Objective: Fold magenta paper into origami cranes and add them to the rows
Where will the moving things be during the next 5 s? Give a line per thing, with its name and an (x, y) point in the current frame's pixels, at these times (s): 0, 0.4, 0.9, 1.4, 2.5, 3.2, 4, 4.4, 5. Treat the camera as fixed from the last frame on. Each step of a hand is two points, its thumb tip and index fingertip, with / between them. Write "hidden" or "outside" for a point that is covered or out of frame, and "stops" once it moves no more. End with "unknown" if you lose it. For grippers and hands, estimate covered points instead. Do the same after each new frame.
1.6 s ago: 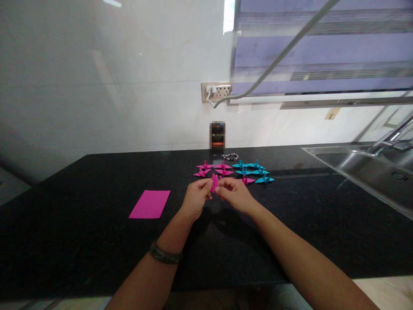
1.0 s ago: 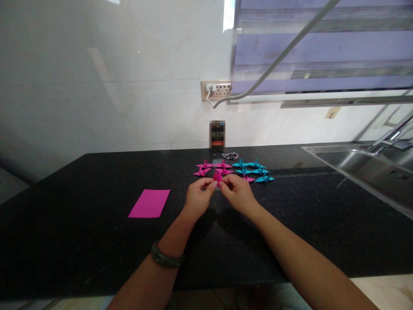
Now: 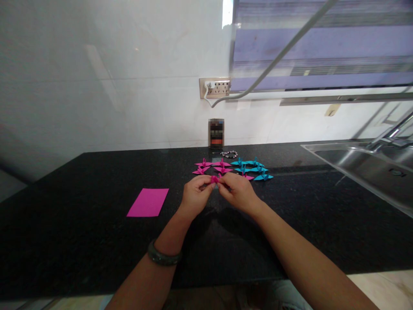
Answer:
magenta origami crane: (215, 179) (218, 180) (216, 180) (212, 179) (215, 178) (213, 187) (214, 187) (212, 188) (215, 186)
left hand: (214, 184)/(216, 182) (211, 185)/(218, 183) (210, 184)/(217, 183) (215, 183)/(217, 181) (214, 181)/(211, 179) (218, 184)/(213, 188) (217, 185)/(213, 193) (211, 179)/(212, 190) (215, 182)/(214, 187)
right hand: (221, 185)/(219, 187) (221, 185)/(215, 174) (221, 183)/(215, 177) (218, 185)/(216, 184) (213, 187)/(216, 185) (215, 190)/(217, 193) (210, 197)/(213, 201) (210, 193)/(215, 202) (211, 192)/(217, 199)

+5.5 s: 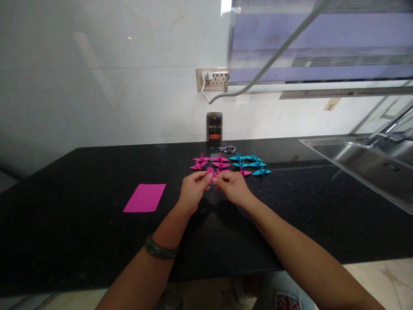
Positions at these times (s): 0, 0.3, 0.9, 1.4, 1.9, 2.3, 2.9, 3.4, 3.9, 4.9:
right hand: (213, 179)/(216, 187) (213, 176)/(215, 181) (215, 176)/(216, 179) (218, 173)/(218, 172) (216, 177)/(217, 172) (215, 178)/(218, 177) (216, 179)/(217, 176) (218, 181)/(216, 178) (219, 182)/(217, 181) (215, 180)/(218, 183)

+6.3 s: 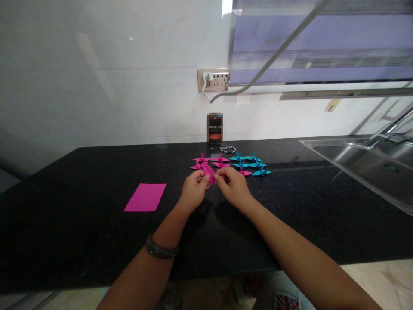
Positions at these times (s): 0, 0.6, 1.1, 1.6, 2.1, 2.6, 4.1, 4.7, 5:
magenta origami crane: (210, 174) (212, 176) (215, 178) (215, 180) (215, 179) (215, 179) (211, 180) stops
left hand: (212, 176)/(212, 178) (215, 181)/(208, 170) (217, 182)/(212, 176) (216, 182)/(212, 179) stops

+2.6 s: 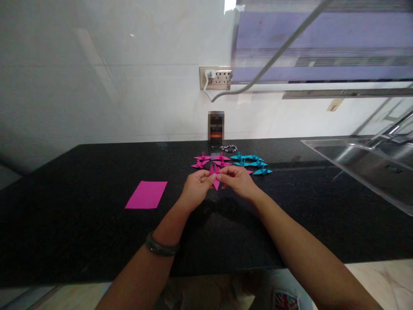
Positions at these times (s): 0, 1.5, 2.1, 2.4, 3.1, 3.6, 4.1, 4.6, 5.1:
magenta origami crane: (216, 177) (213, 178) (211, 181) (212, 181) (211, 182) (212, 184) (213, 185) (212, 185) (211, 182)

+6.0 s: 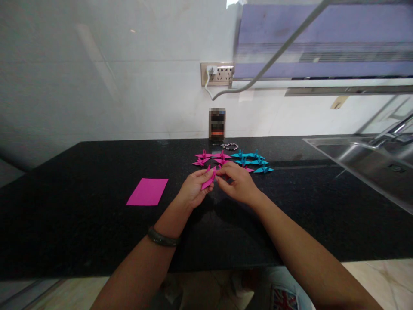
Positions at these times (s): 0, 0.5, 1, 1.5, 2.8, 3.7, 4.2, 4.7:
magenta origami crane: (210, 179) (211, 179) (212, 179) (212, 179) (216, 171) stops
right hand: (219, 179)/(215, 176) (220, 177)/(219, 179) (222, 177)/(222, 181) (221, 177)/(221, 181) (220, 173)/(222, 173) (218, 169)/(218, 177) stops

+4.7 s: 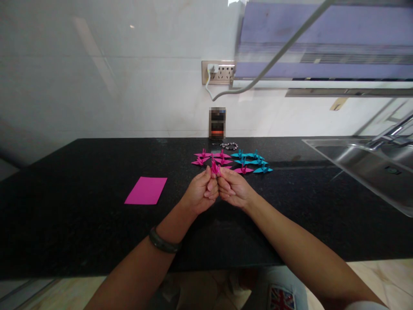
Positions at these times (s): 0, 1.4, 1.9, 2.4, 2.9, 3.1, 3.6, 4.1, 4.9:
magenta origami crane: (215, 170) (217, 168) (211, 180) (215, 182) (231, 155) (241, 152) (199, 169) (199, 170) (200, 174)
flat magenta paper square: (146, 190) (146, 190) (146, 190) (146, 190) (146, 190) (146, 190) (146, 190) (150, 190) (200, 219)
left hand: (211, 167)/(215, 177) (207, 168)/(204, 172) (206, 172)/(200, 177) (207, 169)/(204, 177) (197, 165)/(195, 170) (196, 165)/(195, 171) (166, 156)/(167, 168) (125, 211)/(128, 217) (204, 275)/(204, 241)
right hand: (220, 168)/(218, 178) (227, 168)/(233, 174) (227, 171)/(224, 164) (221, 178)/(223, 179) (240, 157)/(241, 164) (248, 153)/(248, 159) (206, 168)/(207, 171) (204, 168)/(206, 169) (218, 251)/(214, 232)

